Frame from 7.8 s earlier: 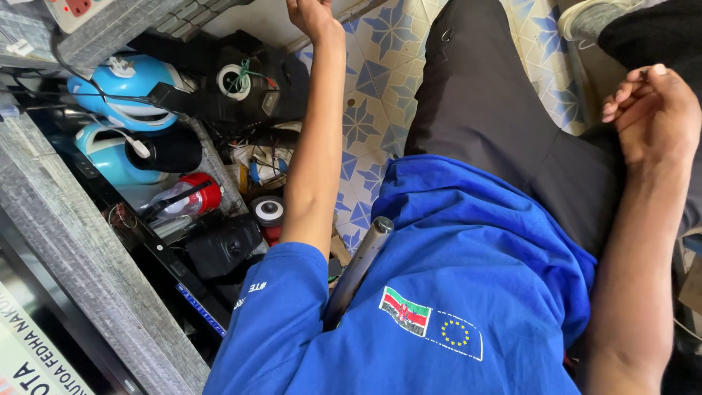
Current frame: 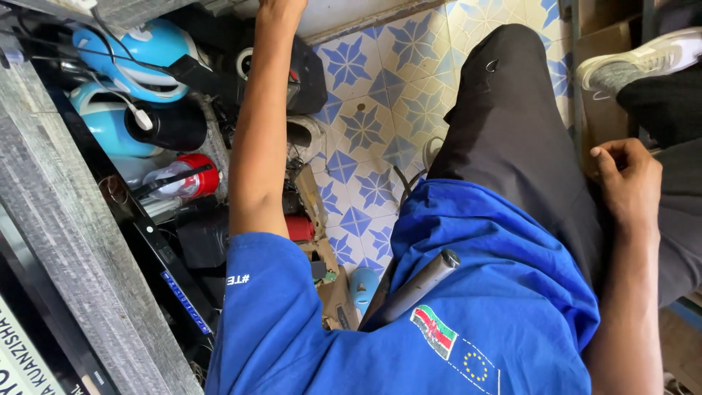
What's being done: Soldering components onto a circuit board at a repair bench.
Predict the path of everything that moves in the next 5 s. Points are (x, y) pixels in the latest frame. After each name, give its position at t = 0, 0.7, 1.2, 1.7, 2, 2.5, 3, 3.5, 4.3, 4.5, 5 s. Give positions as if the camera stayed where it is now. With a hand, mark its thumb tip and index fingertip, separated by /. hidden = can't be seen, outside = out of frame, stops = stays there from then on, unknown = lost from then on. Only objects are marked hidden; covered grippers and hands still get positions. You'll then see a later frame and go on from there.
small blue capacitor with long leads: hidden hidden hidden hidden (319, 1) (386, 60) (394, 73) (400, 77) (404, 87) (407, 94) (410, 98)

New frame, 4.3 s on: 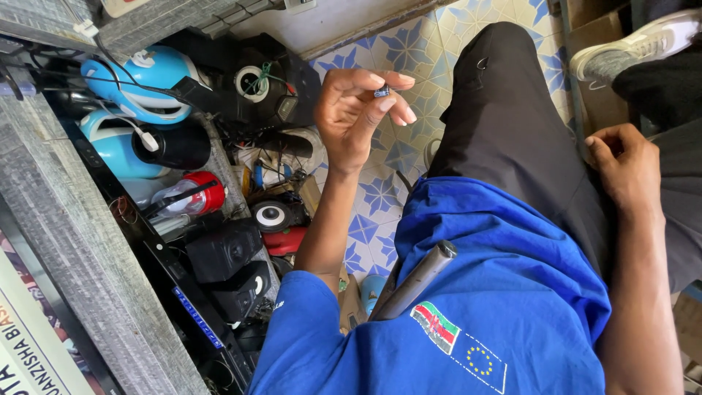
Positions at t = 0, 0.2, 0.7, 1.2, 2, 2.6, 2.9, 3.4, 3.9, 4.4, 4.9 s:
small blue capacitor with long leads: (382, 92) (385, 98) (388, 101) (393, 102) (472, 136) hidden hidden hidden outside outside hidden
small dark blue capacitor: hidden hidden hidden hidden (527, 144) (542, 153) (674, 199) outside outside hidden hidden
left hand: (389, 98)/(375, 87) (395, 103)/(380, 90) (402, 107)/(383, 96) (404, 107)/(391, 98) (476, 141)/(482, 147) (402, 66)/(412, 77) (305, 16)/(311, 16) outside outside unknown
right hand: (593, 141)/(596, 143) (593, 141)/(596, 142) (593, 141)/(595, 141) (593, 141)/(595, 140) (541, 145)/(533, 149) (536, 156)/(544, 150) (645, 190)/(665, 194) outside outside unknown

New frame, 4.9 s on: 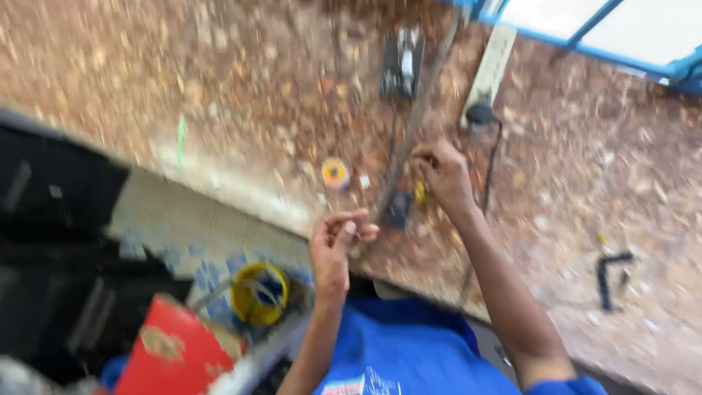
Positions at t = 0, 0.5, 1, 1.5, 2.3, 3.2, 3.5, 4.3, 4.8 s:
small blue capacitor with long leads: (343, 283) (323, 150) (403, 234) (429, 236) (470, 241) (447, 234) (443, 249) (437, 243) (438, 248)
yellow circuit board with attached black plug: (420, 192) (420, 192) (420, 192) (420, 192) (434, 187) (427, 221) (410, 234) (402, 233) (401, 233)
left hand: (353, 220)/(351, 213) (334, 157)/(334, 131) (404, 240)/(433, 188) (415, 238)/(446, 203) (426, 202)/(433, 173) (431, 232)/(445, 199) (418, 245)/(435, 213) (410, 245)/(426, 209) (411, 243)/(425, 208)
right hand: (415, 157)/(417, 149) (397, 115)/(401, 113) (401, 241)/(406, 231) (417, 233)/(416, 231) (474, 249)/(478, 242) (457, 236)/(453, 232) (439, 254)/(445, 246) stops

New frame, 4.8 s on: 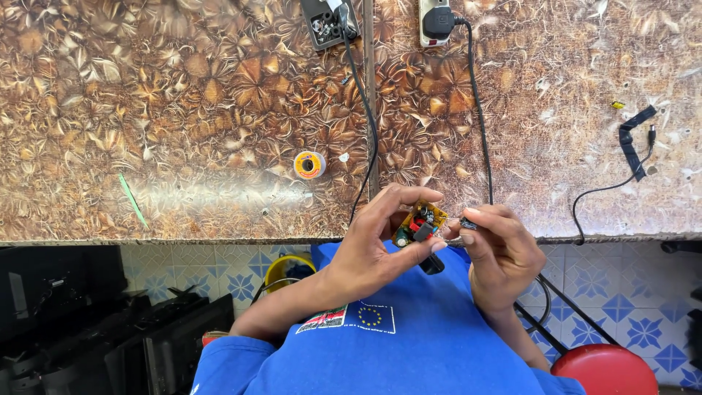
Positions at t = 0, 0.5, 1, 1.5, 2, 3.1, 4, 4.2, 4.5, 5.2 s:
small blue capacitor with long leads: (467, 224) (457, 232) (448, 231) (448, 235) (447, 233) (451, 238) (449, 233) (449, 231) (448, 230) hidden
yellow circuit board with attached black plug: (420, 225) (416, 222) (420, 223) (426, 221) (431, 224) (443, 240) (428, 243) (428, 243) (440, 233) (432, 223)
left hand: (440, 242)/(438, 193) (438, 236)/(437, 189) (440, 233)/(441, 187) (438, 228)/(442, 185) (437, 231)/(446, 190) (436, 236)/(463, 213) (434, 243)/(467, 240) (434, 243)/(467, 239) (441, 240)/(458, 209) (421, 225)/(455, 194)
right hand: (467, 230)/(472, 216) (456, 229)/(459, 225) (456, 221)/(448, 224) (453, 227)/(450, 226) (451, 227)/(450, 227) (458, 242)/(468, 227) (446, 258)/(460, 241) (448, 253)/(461, 239) (449, 237)/(460, 223) (459, 216)/(451, 200)

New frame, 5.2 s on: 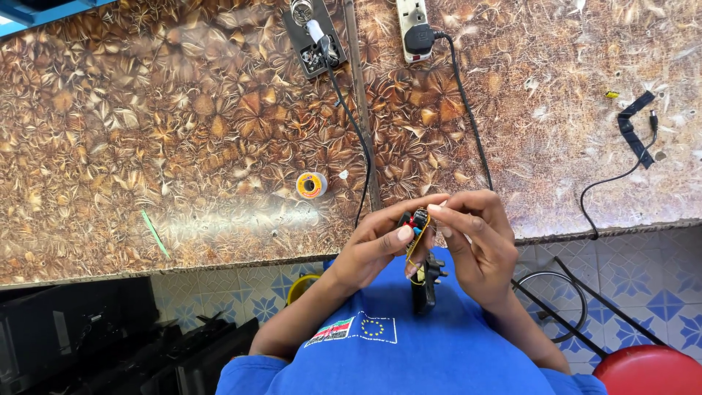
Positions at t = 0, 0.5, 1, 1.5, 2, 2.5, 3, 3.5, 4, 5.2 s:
yellow circuit board with attached black plug: (416, 228) (413, 232) (414, 218) (402, 220) (393, 225) (390, 225) (393, 229) (389, 231) (393, 229) (396, 230)
left hand: (410, 231)/(442, 198) (406, 220)/(430, 197) (422, 229)/(419, 191) (416, 223)/(409, 198) (410, 222)/(399, 199) (405, 220)/(396, 198) (405, 224)/(400, 205) (406, 226)/(401, 208) (411, 228)/(403, 207) (414, 228)/(408, 209)
right hand: (446, 219)/(436, 204) (432, 216)/(431, 202) (435, 210)/(435, 202) (423, 212)/(425, 202) (418, 225)/(425, 219) (417, 229)/(422, 223) (411, 236)/(420, 222) (424, 220)/(424, 216) (421, 224)/(434, 224) (417, 226)/(427, 228)

